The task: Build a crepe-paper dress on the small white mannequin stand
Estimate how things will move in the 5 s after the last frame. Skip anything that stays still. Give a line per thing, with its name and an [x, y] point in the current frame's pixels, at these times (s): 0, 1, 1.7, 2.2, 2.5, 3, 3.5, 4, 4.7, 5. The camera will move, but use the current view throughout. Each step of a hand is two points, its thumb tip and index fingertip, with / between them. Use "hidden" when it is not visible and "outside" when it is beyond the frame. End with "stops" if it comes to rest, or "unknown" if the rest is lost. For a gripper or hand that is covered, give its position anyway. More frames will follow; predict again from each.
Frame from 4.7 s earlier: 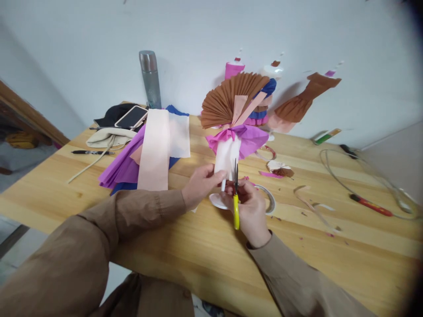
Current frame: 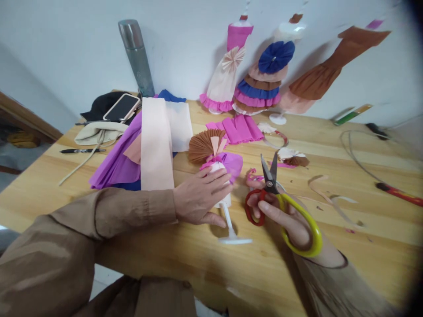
small white mannequin stand with brown fan and magenta-white paper dress: [217, 169] [217, 171] [227, 158] [231, 153] [229, 147] [226, 152] [232, 172] [228, 166] [228, 167] [227, 171]
scissors with red and yellow handles: [271, 187] [272, 185] [263, 178] [275, 197] [309, 187] [277, 187] [275, 192] [269, 174] [287, 175] [252, 191]
left hand: [229, 227]/[234, 184] [223, 267]/[235, 242] [224, 218]/[226, 221] [226, 208]/[227, 214] [223, 174]/[226, 176] [232, 204]/[242, 204] [180, 177]/[185, 194] [207, 159]/[211, 160] [194, 165]/[187, 168] [184, 173]/[184, 180]
right hand: [258, 201]/[251, 195] [280, 195]/[248, 190] [273, 207]/[247, 191] [323, 201]/[271, 206] [293, 204]/[287, 192] [264, 203]/[259, 193] [276, 200]/[265, 182] [282, 179]/[265, 166] [280, 194]/[276, 173] [264, 208]/[239, 195]

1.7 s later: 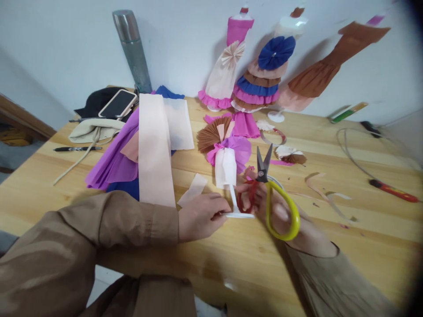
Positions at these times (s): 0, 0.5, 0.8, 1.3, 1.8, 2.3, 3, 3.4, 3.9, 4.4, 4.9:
small white mannequin stand with brown fan and magenta-white paper dress: [225, 156] [230, 151] [228, 145] [225, 150] [231, 170] [227, 164] [227, 165] [226, 169] [209, 148] [211, 161] [212, 163]
scissors with red and yellow handles: [262, 176] [274, 195] [307, 184] [276, 185] [274, 190] [268, 172] [285, 173] [251, 190] [258, 197] [270, 185] [259, 191]
left hand: [223, 216]/[224, 219] [225, 206]/[225, 212] [221, 172]/[224, 174] [231, 202]/[240, 202] [179, 175]/[184, 193] [206, 157]/[209, 158] [192, 163]/[186, 166] [182, 172]/[182, 178] [215, 196]/[207, 199] [233, 211]/[231, 214] [214, 200]/[215, 201]
right hand: [272, 205]/[246, 190] [322, 199]/[270, 204] [291, 202]/[285, 190] [263, 201]/[257, 191] [274, 198]/[264, 180] [280, 177]/[264, 164] [279, 192]/[275, 171] [263, 206]/[238, 193] [276, 212]/[242, 201] [286, 189]/[248, 193] [271, 199]/[248, 198]

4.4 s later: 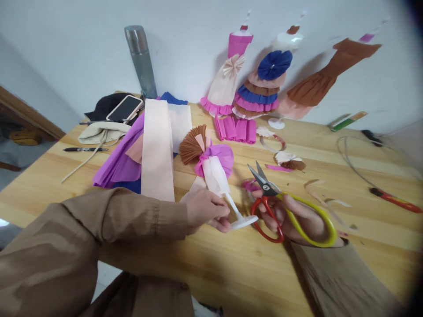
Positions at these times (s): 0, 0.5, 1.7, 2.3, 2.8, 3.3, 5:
scissors with red and yellow handles: [268, 189] [258, 195] hidden hidden [268, 212] [260, 212] hidden
left hand: [232, 214]/[230, 217] [214, 202]/[215, 204] [218, 198]/[208, 195] [216, 194]/[210, 199] [221, 199]/[218, 201] [240, 232]/[236, 223] [243, 230]/[245, 229]
right hand: [283, 194]/[247, 197] [268, 203]/[247, 202] unknown

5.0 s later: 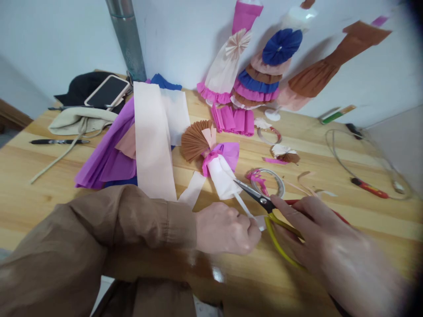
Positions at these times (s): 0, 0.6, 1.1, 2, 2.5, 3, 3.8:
scissors with red and yellow handles: hidden [268, 203] [270, 203] [275, 206] [278, 208] [283, 203] [277, 202]
left hand: [244, 226]/[245, 224] [263, 230]/[248, 214] [243, 184]/[234, 185] [221, 187]/[221, 191] [217, 190]/[209, 190] [215, 189]/[209, 193] [246, 234]/[240, 231]

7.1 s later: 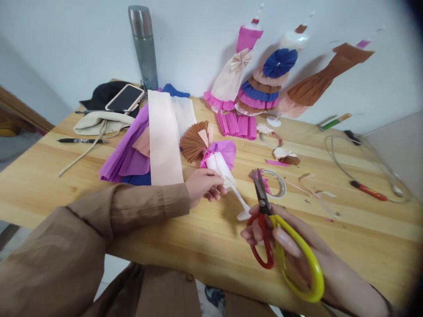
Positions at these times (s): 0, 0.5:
small white mannequin stand with brown fan and magenta-white paper dress: [215, 159] [212, 150]
scissors with red and yellow handles: [264, 205] [256, 187]
left hand: [223, 182]/[222, 183] [225, 169]/[223, 170]
right hand: [270, 224]/[251, 214] [264, 192]/[252, 196]

